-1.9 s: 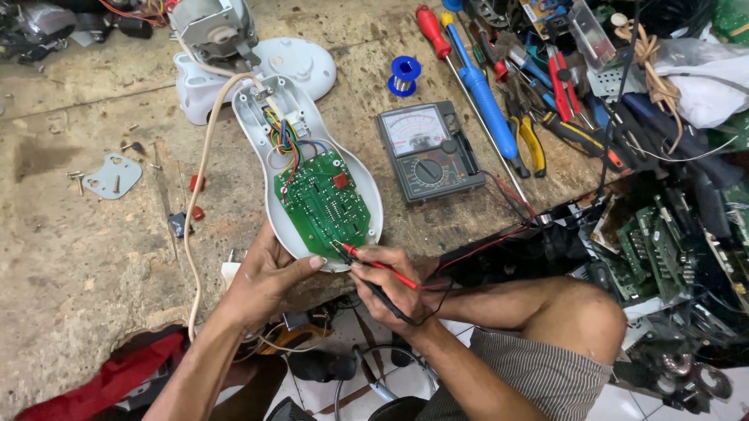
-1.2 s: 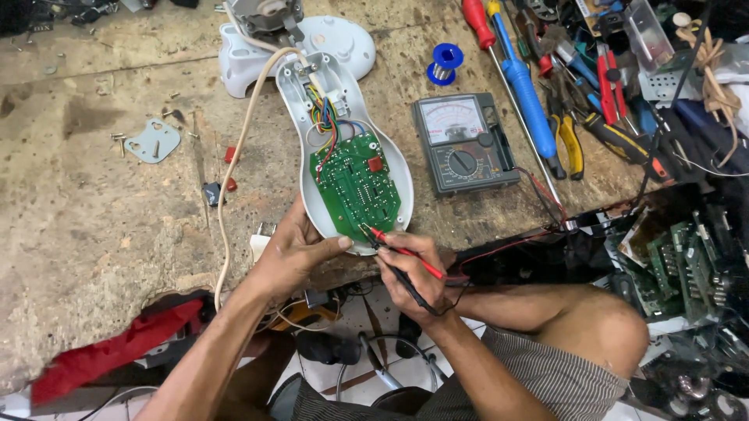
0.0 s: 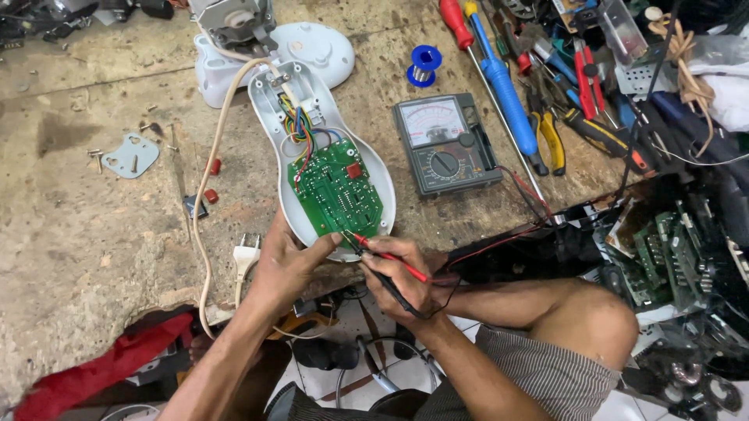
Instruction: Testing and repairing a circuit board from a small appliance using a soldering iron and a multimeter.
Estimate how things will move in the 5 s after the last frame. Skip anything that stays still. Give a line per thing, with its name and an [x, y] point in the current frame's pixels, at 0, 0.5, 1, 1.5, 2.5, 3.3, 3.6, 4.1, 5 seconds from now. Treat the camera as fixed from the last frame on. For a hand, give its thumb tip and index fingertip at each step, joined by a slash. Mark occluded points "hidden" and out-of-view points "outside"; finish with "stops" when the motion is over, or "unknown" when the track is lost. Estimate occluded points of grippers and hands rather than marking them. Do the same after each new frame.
white fan housing with circuit board: [325, 170] [326, 170] [325, 166] [324, 167] [330, 162] [309, 225] [305, 238] [302, 235] [300, 229]
red multimeter probe: [393, 260] [392, 259] [440, 265] [399, 251] [434, 230] [420, 355] [408, 363] [404, 360] [412, 349]
black multimeter probe: [390, 287] [388, 286] [471, 284] [441, 241] [454, 265] hidden hidden hidden [411, 394]
left hand: [344, 234]/[321, 199] [345, 235]/[320, 196] [338, 235]/[316, 197] [338, 236]/[317, 199] [273, 93]/[246, 70] [278, 148]/[288, 158] [279, 152]/[288, 159] [272, 160]/[280, 166] [273, 159]/[282, 169]
right hand: [365, 261]/[366, 257] [364, 262]/[365, 256] [449, 258]/[432, 261] [393, 227]/[394, 212] [407, 220]/[409, 202] [362, 349]/[378, 337] [352, 357]/[365, 348] [348, 355]/[361, 346] [349, 352]/[371, 335]

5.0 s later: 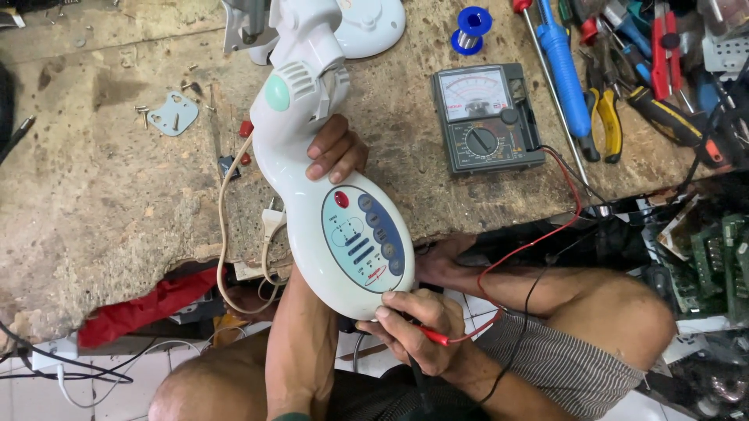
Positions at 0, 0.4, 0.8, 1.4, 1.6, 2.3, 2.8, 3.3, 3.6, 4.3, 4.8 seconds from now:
white fan housing with circuit board: [322, 201] [317, 203] [319, 206] [321, 204] [322, 200] [348, 153] [338, 144] [349, 141] [349, 142] [356, 133] [363, 131]
red multimeter probe: [424, 331] [410, 334] [402, 339] [399, 336] [421, 331] [431, 238] [422, 224] [431, 222] [426, 223] [450, 241] [436, 206]
black multimeter probe: [418, 374] [408, 379] [410, 375] [412, 369] [413, 367] [452, 269] [444, 254] [460, 246] [462, 241] [497, 257] [481, 229]
left hand: [300, 127]/[308, 138] [300, 130]/[312, 137] [295, 139]/[309, 141] [298, 138]/[316, 136] [293, 131]/[313, 128] [299, 77]/[293, 50] [292, 67]/[291, 44] [281, 49]/[300, 50] [287, 68]/[287, 64] [342, 163]/[334, 131] [347, 162]/[337, 131]
right hand: [362, 326]/[384, 313] [352, 326]/[370, 316] [347, 332]/[363, 322] [344, 331]/[361, 320] [359, 324]/[380, 309] [400, 240]/[414, 214] [388, 226]/[404, 200] [394, 222]/[412, 196] [398, 215]/[409, 191] [465, 238]/[438, 215] [443, 207]/[420, 189]

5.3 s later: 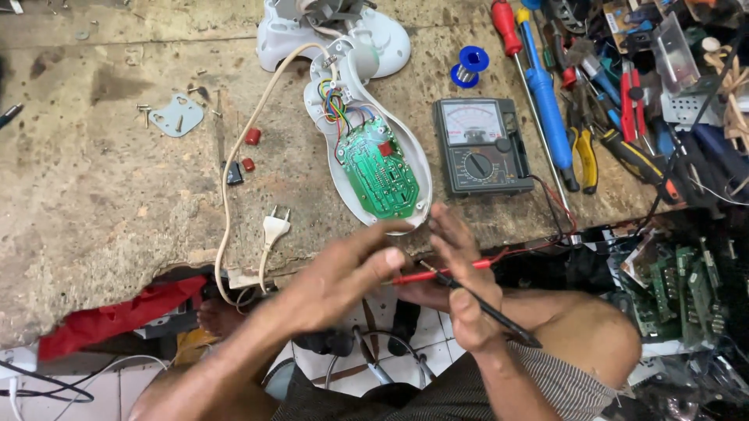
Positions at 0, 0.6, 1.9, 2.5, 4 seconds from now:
red multimeter probe: [435, 274] [417, 289] [402, 314] [479, 261] [433, 174]
black multimeter probe: [486, 308] [490, 332] [457, 294] [513, 282] [429, 184]
left hand: [397, 251]/[410, 230] [415, 296]/[423, 292] [402, 283]/[414, 275] [362, 226]/[367, 210] [327, 49]/[311, 28]
right hand: [464, 294]/[436, 241] [452, 322]/[457, 309] [422, 293]/[429, 283] [478, 268]/[468, 248] [386, 198]/[403, 190]

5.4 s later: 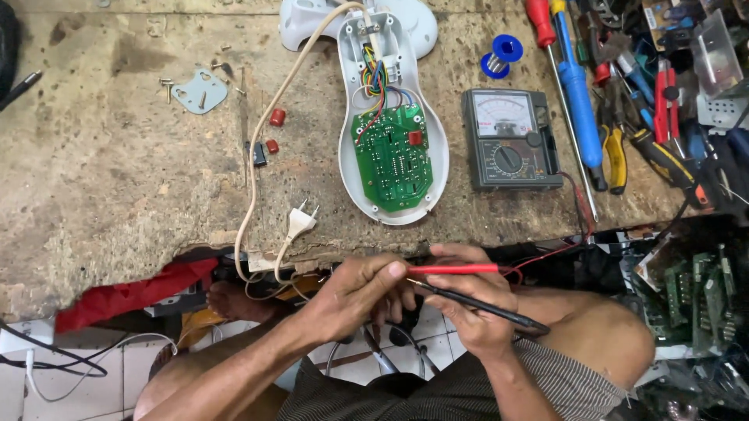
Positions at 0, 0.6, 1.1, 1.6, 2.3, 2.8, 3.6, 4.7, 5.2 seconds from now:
red multimeter probe: [454, 269] [463, 265] [438, 234] [434, 239] [433, 235] [431, 234] [430, 232] stops
black multimeter probe: [477, 304] [473, 297] [425, 259] [415, 258] [414, 253] [414, 255] [416, 255] [420, 254] [424, 255]
left hand: [401, 269]/[409, 296] [378, 241]/[376, 254] [361, 189]/[346, 146] [365, 201]/[360, 157] [371, 185]/[369, 151] [376, 201]/[384, 164] [373, 204]/[385, 158] [362, 202]/[378, 161] [357, 206]/[368, 174]
right hand: [433, 299]/[432, 277] [427, 278]/[431, 261] [396, 227]/[402, 214] [391, 227]/[397, 216] [390, 224]/[394, 210] [395, 225]/[395, 211] [398, 226]/[396, 212] [401, 225]/[397, 212] [403, 222]/[401, 212]

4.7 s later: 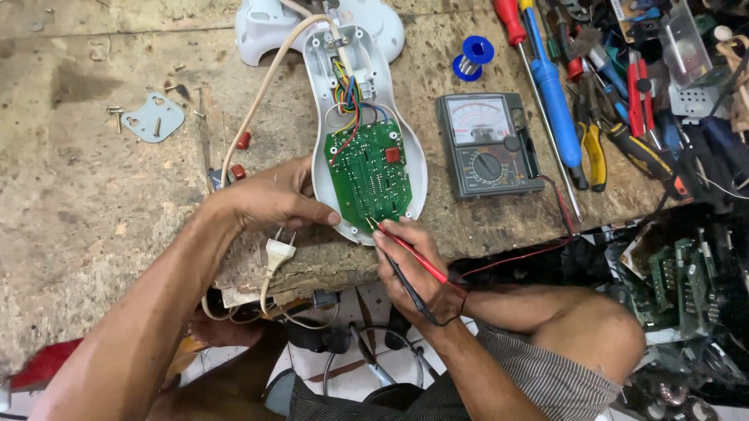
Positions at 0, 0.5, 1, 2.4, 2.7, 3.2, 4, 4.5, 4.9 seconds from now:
red multimeter probe: [414, 254] [416, 251] [417, 252] [413, 254] [411, 254] [412, 253] [414, 253] [413, 241] [410, 239]
black multimeter probe: [403, 280] [406, 281] [405, 280] [404, 283] [402, 284] [405, 285] [404, 282] [400, 268] [398, 265]
left hand: [337, 226]/[352, 179] [333, 228]/[343, 193] [338, 224]/[346, 187] [336, 228]/[346, 189] [337, 227]/[348, 187] [335, 229]/[346, 190] [334, 225]/[343, 192] [340, 221]/[346, 182] [339, 222]/[346, 182]
right hand: [380, 250]/[375, 236] [382, 246]/[379, 235] [383, 247]/[379, 235] [380, 251]/[375, 238] [377, 252]/[373, 239] [379, 251]/[373, 238] [380, 250]/[375, 236] [376, 238]/[373, 223] [375, 238]/[370, 220]

